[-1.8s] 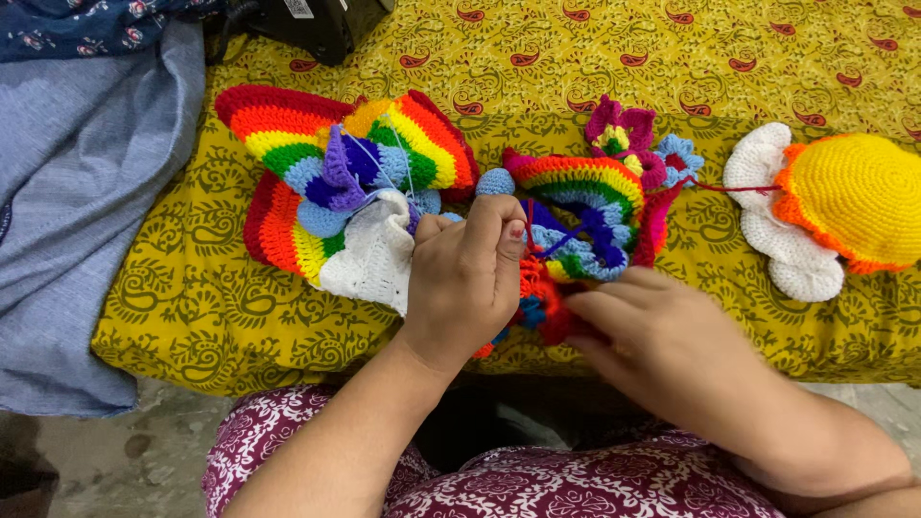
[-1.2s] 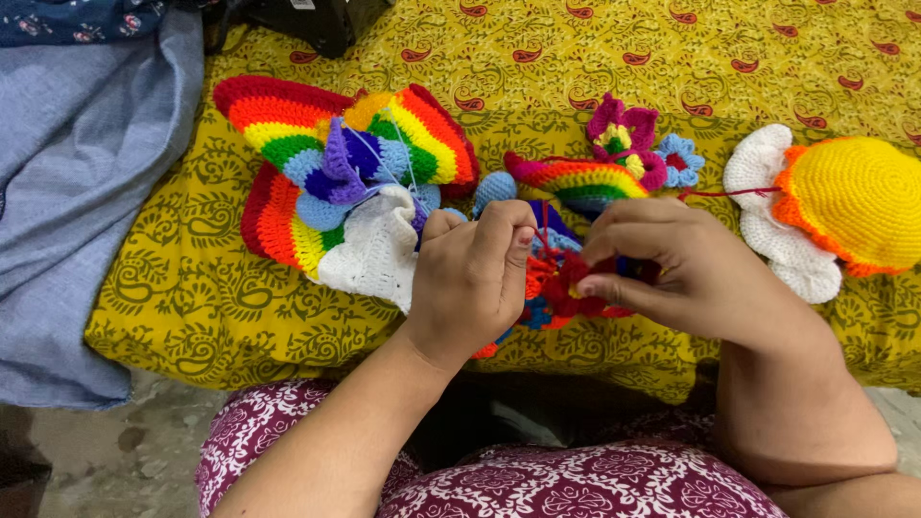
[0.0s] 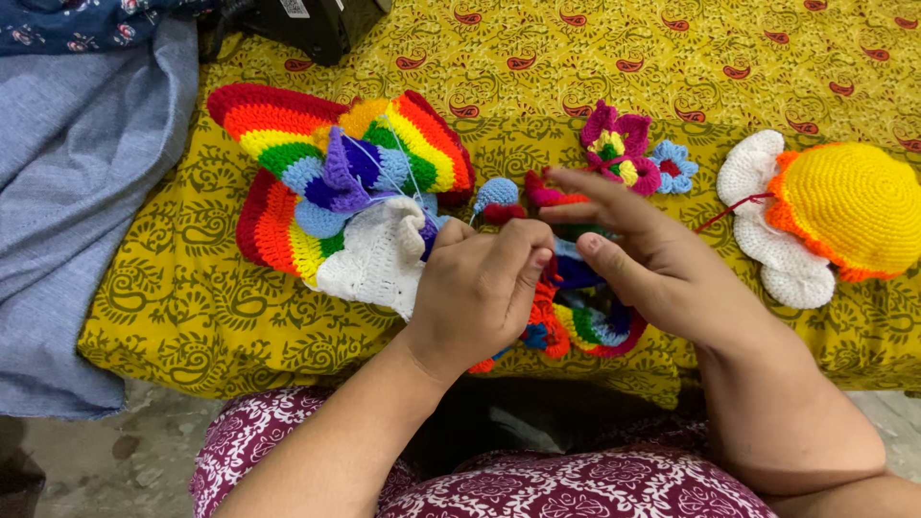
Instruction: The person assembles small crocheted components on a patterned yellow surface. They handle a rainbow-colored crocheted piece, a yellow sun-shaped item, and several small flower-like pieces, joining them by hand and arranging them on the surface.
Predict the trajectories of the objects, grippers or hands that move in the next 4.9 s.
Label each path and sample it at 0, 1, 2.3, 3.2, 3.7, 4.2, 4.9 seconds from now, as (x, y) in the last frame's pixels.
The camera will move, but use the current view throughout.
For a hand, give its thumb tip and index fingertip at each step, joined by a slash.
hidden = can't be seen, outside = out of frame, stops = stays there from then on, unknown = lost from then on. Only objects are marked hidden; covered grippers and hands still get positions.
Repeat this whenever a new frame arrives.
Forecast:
small crocheted rainbow with pink edge: (593, 302) (593, 302) (593, 302) (593, 302) (593, 302) (625, 223) (628, 250)
blue crocheted bird: (573, 268) (573, 268) (573, 268) (549, 117) (523, 147) (523, 147) (552, 169)
small red crocheted flower: (504, 214) (572, 231) (694, 177) outside (479, 70) stops
orange crocheted flower with blue center: (535, 324) (533, 331) (510, 356) (531, 315) (513, 321) (553, 305) (500, 333)
left hand: (548, 249)/(545, 245) (536, 247)/(532, 237) (507, 267)/(535, 246) (525, 334)/(545, 282) (527, 252)/(530, 247) (501, 231)/(538, 196) (522, 218)/(548, 187)
right hand: (588, 251)/(562, 196) (599, 256)/(601, 213) (648, 193)/(642, 160) outside (582, 187)/(583, 162) (610, 273)/(605, 260) (536, 218)/(538, 144)

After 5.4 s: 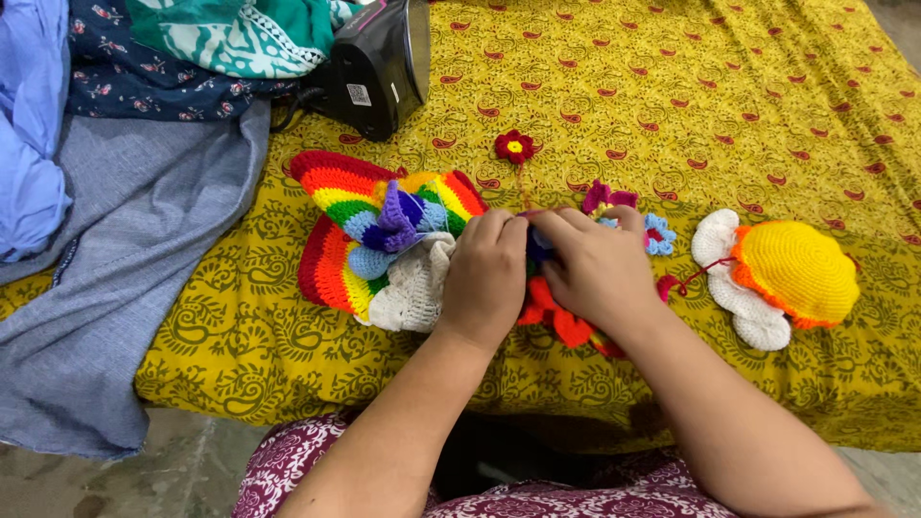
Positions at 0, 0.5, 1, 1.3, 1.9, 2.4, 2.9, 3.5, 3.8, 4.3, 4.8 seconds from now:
small crocheted rainbow with pink edge: (607, 342) (622, 345) (636, 347) (629, 339) (607, 256) (671, 271) (657, 272) (620, 287) (620, 287) (646, 318) (643, 293)
blue crocheted bird: (540, 237) (549, 258) (568, 267) (591, 245) (724, 310) (859, 267) (768, 164) (525, 231) stops
small red crocheted flower: (514, 147) (514, 147) (514, 147) (514, 147) (664, 138) (845, 127) (690, 157) (534, 188) stops
orange crocheted flower with blue center: (554, 314) (554, 314) (554, 314) (554, 314) (567, 336) (569, 324) (573, 313) (557, 344) (534, 335) (548, 325) (552, 317)
green crocheted flower: hidden (540, 291) (547, 302) (540, 285) hidden hidden (552, 258) hidden hidden hidden hidden
magenta crocheted flower: (607, 201) (607, 201) (607, 201) (607, 201) (607, 201) (607, 201) (607, 201) (607, 201) (607, 201) (787, 195) (717, 193)
light blue crocheted flower: (656, 235) (656, 235) (656, 235) (656, 235) (656, 235) (656, 235) (656, 235) (656, 235) (634, 227) (864, 154) (752, 194)
left hand: (520, 243)/(523, 229) (517, 274)/(527, 256) (524, 288)/(531, 269) (534, 292)/(541, 243) (537, 314)/(547, 247) (528, 291)/(544, 252) (505, 266)/(534, 266) (541, 358)/(558, 327) (522, 350)/(533, 322) (538, 333)/(555, 305) (540, 332)/(577, 287)
right hand: (552, 260)/(533, 213) (578, 269)/(571, 236) (598, 269)/(589, 249) (606, 259)/(608, 222) (760, 283)/(672, 265) (871, 184)/(810, 211) (764, 182)/(735, 172) (630, 180)/(608, 155) (615, 244)/(633, 206) (847, 162)/(844, 155) (763, 145)/(774, 124)

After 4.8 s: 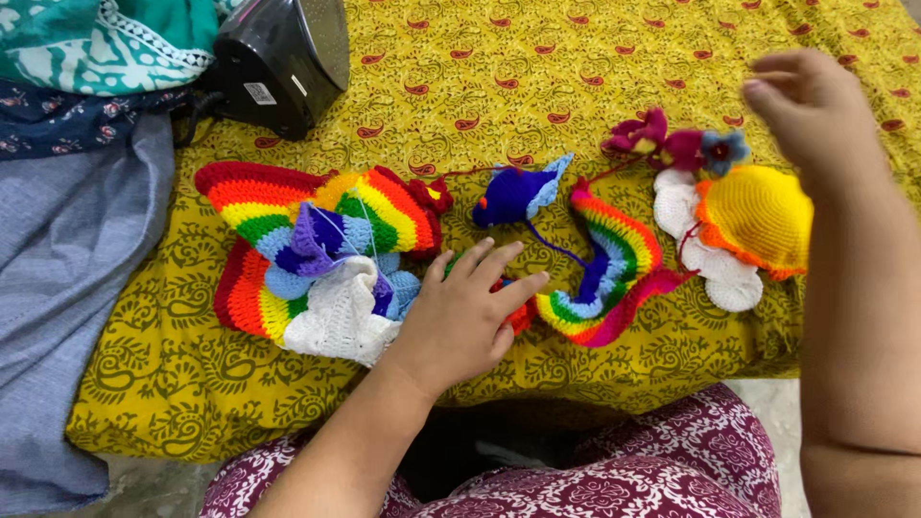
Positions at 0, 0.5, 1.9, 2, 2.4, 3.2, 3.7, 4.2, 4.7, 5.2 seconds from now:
small crocheted rainbow with pink edge: (612, 273) (620, 274) (622, 210) stops
blue crocheted bird: (518, 194) (591, 161) (618, 133) stops
orange crocheted flower with blue center: (515, 309) (508, 315) (515, 318) (514, 326) (504, 322) (507, 291) (491, 285) (482, 308) (509, 323) (530, 308)
green crocheted flower: hidden hidden (508, 267) (503, 273) (507, 276) (499, 250) (504, 233) (493, 265) (497, 264) (525, 243)
left hand: (504, 327)/(539, 274) (475, 316)/(511, 284) (505, 313)/(505, 288) (528, 310)/(501, 291) (510, 307)/(506, 260) (529, 304)/(489, 270) (510, 290)/(521, 262) (501, 290)/(469, 226) (448, 266)/(461, 248) (458, 280)/(453, 242)
right hand: (742, 80)/(754, 53) (639, 184)/(637, 171) (553, 267)/(538, 243) (535, 290)/(524, 267) (540, 295)/(532, 276) (536, 277)/(540, 274) (529, 266)/(518, 252) (527, 282)/(530, 264) (535, 299)/(517, 290) (550, 260)/(532, 265)

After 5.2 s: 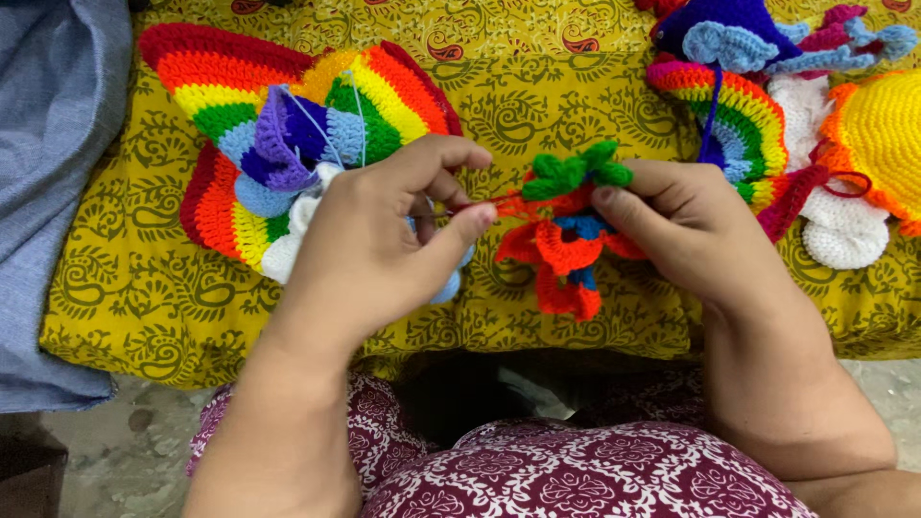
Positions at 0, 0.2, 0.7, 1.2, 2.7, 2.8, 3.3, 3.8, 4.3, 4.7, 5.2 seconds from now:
orange crocheted flower with blue center: (567, 256) (571, 263) (544, 274) (542, 275) (575, 270) (587, 265) (586, 266) (583, 278) (568, 280) (550, 264) (548, 281)
green crocheted flower: (576, 173) (572, 172) (505, 203) (505, 203) (505, 203) (505, 203) (505, 203) (505, 203) (533, 178) (536, 144) (535, 154)
light blue crocheted raindrop: hidden hidden hidden hidden (494, 274) (498, 264) (513, 272) (524, 272) (523, 251) (521, 232) (534, 224)
left hand: (480, 215)/(478, 165) (454, 205)/(462, 151) (461, 204)/(485, 172) (486, 232)/(491, 212) (491, 215)/(494, 205) (477, 212)/(489, 196) (511, 268)/(518, 226) (521, 280)/(518, 236) (516, 221)/(522, 195) (473, 232)/(504, 160) (461, 227)/(513, 148)
right hand: (602, 199)/(576, 203) (600, 203)/(613, 245) (559, 228)/(559, 219) (518, 236)/(515, 210) (598, 213)/(613, 224) (621, 205)/(633, 218) (613, 181)/(611, 192) (633, 197)/(633, 208) (574, 251)/(580, 229) (539, 267)/(552, 179) (543, 264)/(534, 204)

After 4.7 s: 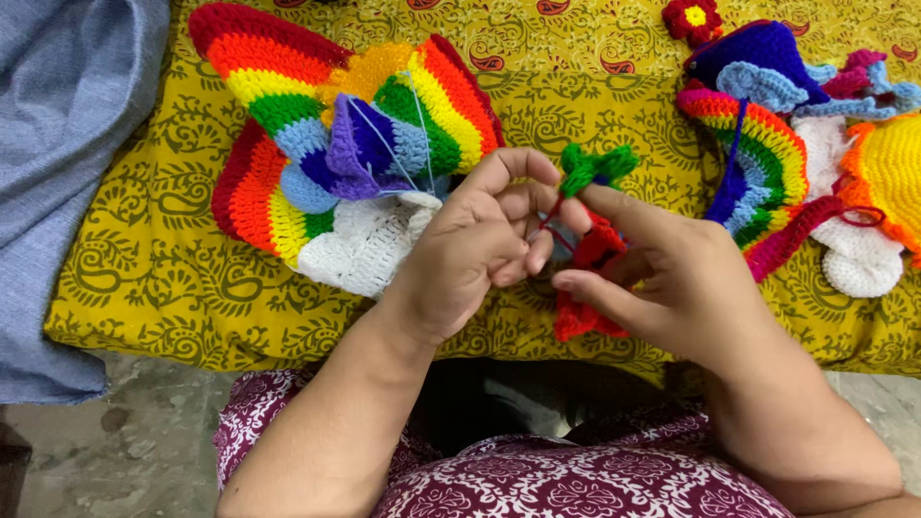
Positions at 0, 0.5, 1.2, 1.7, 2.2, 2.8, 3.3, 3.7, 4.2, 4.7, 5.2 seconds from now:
large crocheted rainbow with cloud and raindrops: (343, 147) (343, 147) (343, 147) (343, 147) (343, 147) (343, 147) (343, 147) (335, 141) (350, 147) (149, 87) (202, 118)
orange crocheted flower with blue center: (593, 281) (588, 297) (604, 290) (603, 288) (601, 288) (601, 288) (589, 301) (608, 278) (776, 211) (681, 276) (706, 265)
green crocheted flower: (596, 167) (589, 175) (577, 171) (577, 171) (577, 171) (577, 171) (577, 171) (577, 200) (777, 89) (601, 208) (627, 178)
light blue crocheted raindrop: (561, 248) (570, 241) (623, 194) (613, 193) (557, 256) (542, 257) (588, 226) (528, 164) (510, 191) (292, 126) (392, 190)
left hand: (519, 245)/(554, 178) (514, 240)/(567, 168) (555, 231)/(575, 190) (559, 231)/(581, 206) (561, 221)/(559, 212) (537, 203)/(545, 194) (539, 196)/(544, 190) (485, 149)/(491, 136) (527, 280)/(569, 235) (349, 181)/(354, 150) (637, 208)/(629, 197)
right hand: (571, 283)/(588, 199) (573, 279)/(566, 221) (607, 228)/(621, 161) (616, 225)/(636, 132) (597, 229)/(565, 207) (621, 224)/(598, 194) (577, 284)/(581, 198) (656, 199)/(656, 132) outside/(867, 96) (709, 236)/(686, 198) (685, 203)/(668, 191)

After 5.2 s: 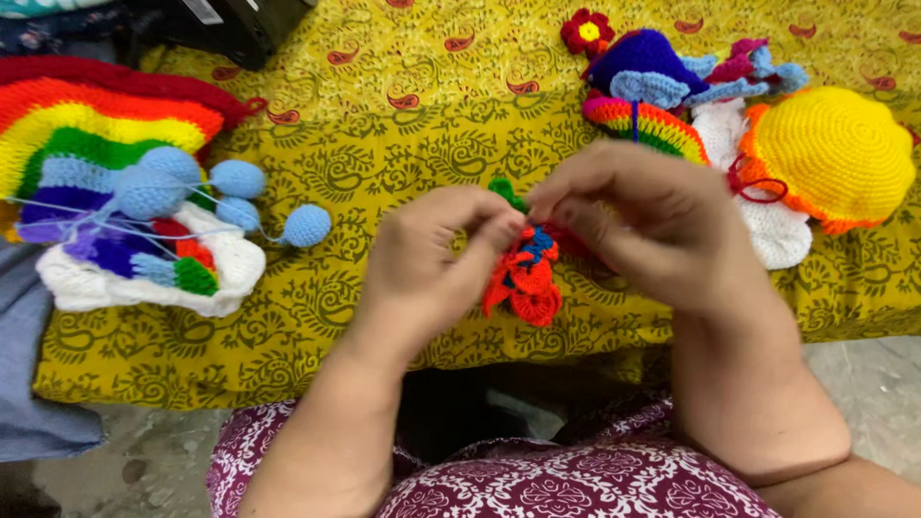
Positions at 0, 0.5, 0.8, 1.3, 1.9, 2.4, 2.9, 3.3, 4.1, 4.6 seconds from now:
small crocheted rainbow with pink edge: (651, 132) (651, 132) (651, 132) (651, 132) (651, 132) (651, 132) (651, 132) (653, 134) (611, 189) (611, 189)
orange crocheted flower with blue center: (525, 270) (528, 286) (515, 274) (484, 256) (426, 228) (434, 215) (442, 250) (464, 206) (468, 269) (462, 200)
green crocheted flower: (507, 196) (510, 202) (509, 198) (507, 184) (484, 191) (475, 161) (480, 233) (483, 235) (463, 323) (471, 259)
left hand: (523, 220)/(521, 211) (533, 290)/(521, 243) (512, 262)/(504, 236) (490, 277)/(484, 193) (402, 210)/(386, 130) (425, 216)/(420, 161) (509, 257)/(468, 204) (452, 271)/(472, 279) (436, 354)/(458, 353) (452, 252)/(443, 236)
right hand: (566, 211)/(546, 203) (535, 277)/(534, 249) (541, 265)/(542, 237) (567, 239)/(522, 211) (519, 295)/(500, 190) (546, 215)/(534, 193) (528, 296)/(503, 279) (549, 213)/(557, 186) (517, 289)/(517, 269) (509, 229)/(496, 203)

